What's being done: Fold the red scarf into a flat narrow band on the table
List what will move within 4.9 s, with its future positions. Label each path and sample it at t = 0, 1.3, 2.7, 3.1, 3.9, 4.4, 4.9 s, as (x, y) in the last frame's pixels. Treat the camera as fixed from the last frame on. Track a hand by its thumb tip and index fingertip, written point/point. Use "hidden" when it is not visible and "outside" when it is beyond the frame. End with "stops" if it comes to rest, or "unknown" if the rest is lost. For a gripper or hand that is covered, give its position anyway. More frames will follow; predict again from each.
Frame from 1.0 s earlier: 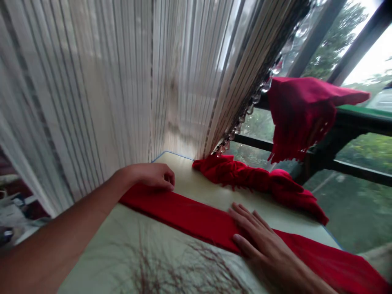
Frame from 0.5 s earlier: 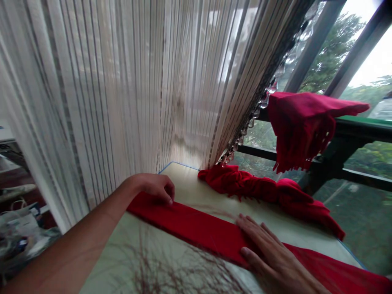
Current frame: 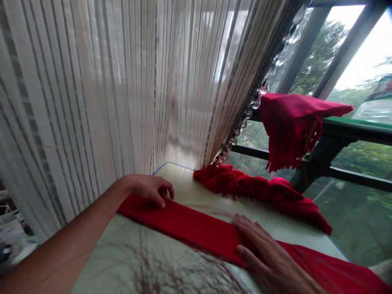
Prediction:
red scarf folded into a narrow band: (217, 237) (218, 238) (205, 236) (204, 239) (211, 231) (211, 234) (227, 240)
left hand: (164, 209)/(172, 200) (201, 251)/(215, 230) (193, 227)/(204, 216) (189, 246)/(205, 227) (200, 210)/(206, 199) (208, 251)/(218, 213) (233, 221)/(238, 216)

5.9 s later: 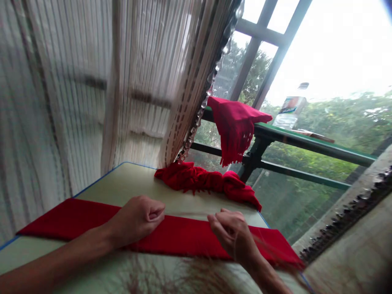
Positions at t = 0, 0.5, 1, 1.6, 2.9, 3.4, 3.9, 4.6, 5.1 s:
left hand: (160, 215)/(146, 219) (163, 219)/(149, 224) (165, 222)/(150, 228) (164, 226)/(149, 231) (181, 255)/(187, 216) (179, 262)/(183, 215) stops
right hand: (210, 215)/(228, 234) (206, 220)/(224, 238) (206, 220)/(226, 237) (205, 223)/(222, 241) (183, 248)/(183, 217) (184, 240)/(187, 208) (181, 248)/(184, 214) (184, 246)/(184, 209) (184, 243)/(184, 209)

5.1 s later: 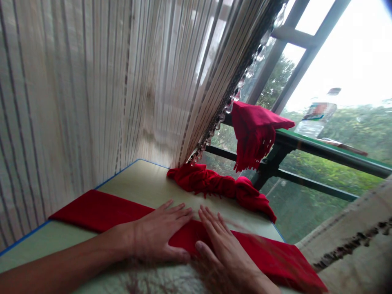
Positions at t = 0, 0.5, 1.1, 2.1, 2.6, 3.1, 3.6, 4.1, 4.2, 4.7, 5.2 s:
left hand: (190, 262)/(194, 217) (190, 262)/(194, 218) (191, 262)/(194, 218) (189, 262)/(194, 218) (189, 262)/(195, 219) (189, 263)/(195, 219) (185, 220)/(187, 219) (174, 215)/(175, 217) (176, 216)/(178, 217) (182, 221)/(187, 221) (184, 219)/(188, 219)
right hand: (196, 246)/(196, 212) (198, 240)/(201, 206) (196, 245)/(197, 211) (197, 247)/(198, 216) (198, 244)/(199, 211) (198, 245)/(197, 213) (203, 237)/(197, 218) (223, 221)/(214, 211) (222, 222)/(213, 211) (222, 220)/(213, 215) unknown

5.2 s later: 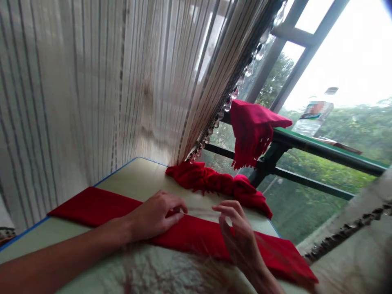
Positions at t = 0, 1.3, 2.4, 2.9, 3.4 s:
left hand: (182, 215)/(186, 215) (183, 220)/(185, 223) (189, 252)/(194, 215) stops

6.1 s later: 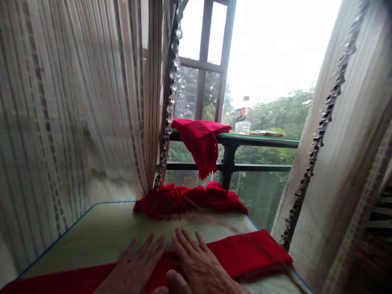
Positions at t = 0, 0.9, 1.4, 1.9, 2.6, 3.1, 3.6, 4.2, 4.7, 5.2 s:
red scarf folded into a narrow band: (167, 270) (164, 280) (165, 269) (171, 260) (167, 279) (166, 276) (172, 277) stops
left hand: outside/(170, 244) outside/(166, 250) (160, 288)/(166, 246) (160, 273)/(170, 246) outside/(173, 248) (168, 292)/(168, 246) (168, 291)/(170, 247) (175, 284)/(172, 241) (177, 289)/(174, 243) (176, 293)/(172, 246)
right hand: (169, 282)/(170, 239) (173, 280)/(178, 244) (172, 281)/(172, 241) (178, 270)/(169, 242) (171, 279)/(174, 245) (173, 279)/(175, 241) (178, 276)/(181, 240) (171, 276)/(176, 238) (171, 281)/(174, 241) (174, 283)/(177, 244)

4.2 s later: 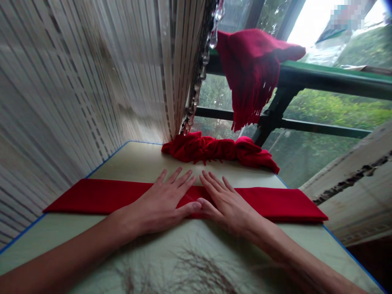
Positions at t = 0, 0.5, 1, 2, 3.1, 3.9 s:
red scarf folded into a narrow band: (195, 200) (195, 200) (195, 201) (200, 200) (203, 200) (198, 202)
left hand: (201, 205)/(197, 178) (203, 209)/(198, 179) (201, 211)/(196, 181) (199, 211)/(196, 183) (194, 209)/(194, 182) (203, 215)/(201, 185)
right hand: (197, 200)/(199, 176) (197, 203)/(198, 178) (199, 205)/(200, 181) (203, 200)/(202, 180) (212, 189)/(211, 172) (204, 199)/(203, 175)

